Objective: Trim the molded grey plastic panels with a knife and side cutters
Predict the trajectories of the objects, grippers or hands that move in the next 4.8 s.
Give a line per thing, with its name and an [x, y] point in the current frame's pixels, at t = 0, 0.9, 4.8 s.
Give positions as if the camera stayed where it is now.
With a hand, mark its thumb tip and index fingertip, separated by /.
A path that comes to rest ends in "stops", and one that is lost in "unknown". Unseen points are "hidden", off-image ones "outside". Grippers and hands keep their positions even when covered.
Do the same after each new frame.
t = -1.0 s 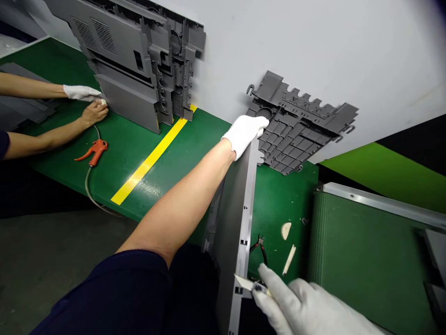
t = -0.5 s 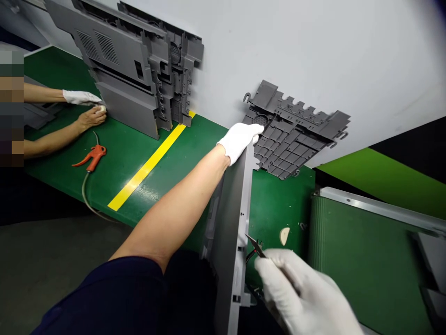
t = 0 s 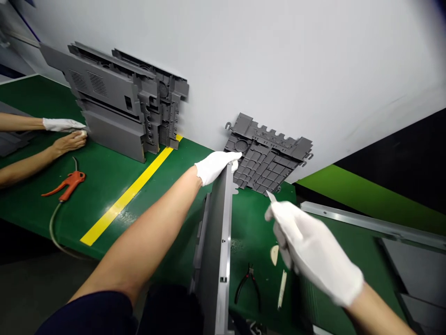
grey plastic panel with vents: [217, 249] [218, 253] [226, 272]
cream utility knife: [275, 204] [237, 174] [253, 225]
right hand: [277, 213]/[267, 228] [237, 173]/[249, 186] [243, 230]/[234, 230]

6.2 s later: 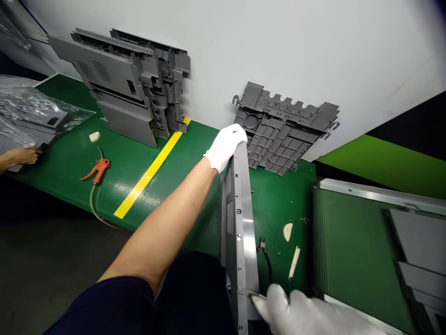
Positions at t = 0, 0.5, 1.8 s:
grey plastic panel with vents: [238, 237] [238, 238] [237, 227]
left hand: [245, 137]/[245, 142] [246, 137]/[245, 142] [243, 126]/[237, 136]

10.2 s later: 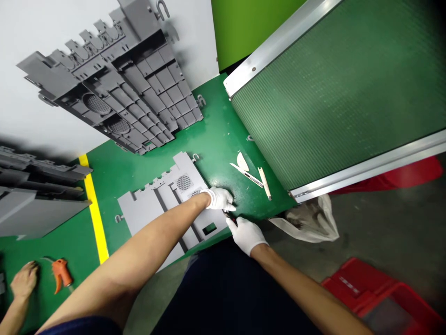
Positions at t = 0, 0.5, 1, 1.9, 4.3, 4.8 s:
grey plastic panel with vents: hidden hidden [164, 207] [171, 219] [166, 199] [138, 229]
dark-handled side cutters: [231, 217] [231, 218] [233, 213] [238, 203] hidden [271, 244]
right hand: [229, 220]/[236, 227] [231, 225]/[229, 221] unknown

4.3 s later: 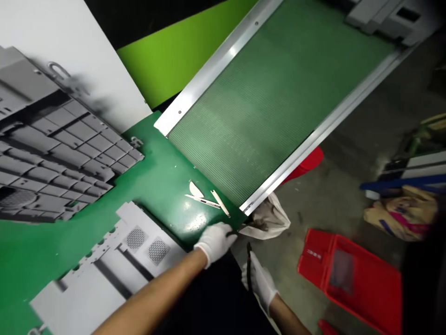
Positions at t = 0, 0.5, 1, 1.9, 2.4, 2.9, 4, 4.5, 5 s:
grey plastic panel with vents: [111, 279] outside [73, 326] [131, 274] [95, 293] [96, 301] stops
dark-handled side cutters: hidden [243, 267] [224, 256] [220, 266] [213, 251] [193, 253] hidden [193, 253] [201, 250]
left hand: [232, 242]/[229, 236] outside outside outside [177, 222]/[177, 223] [163, 222]/[162, 233] [197, 235]/[186, 236] [177, 214]/[177, 224] [199, 209]/[203, 213]

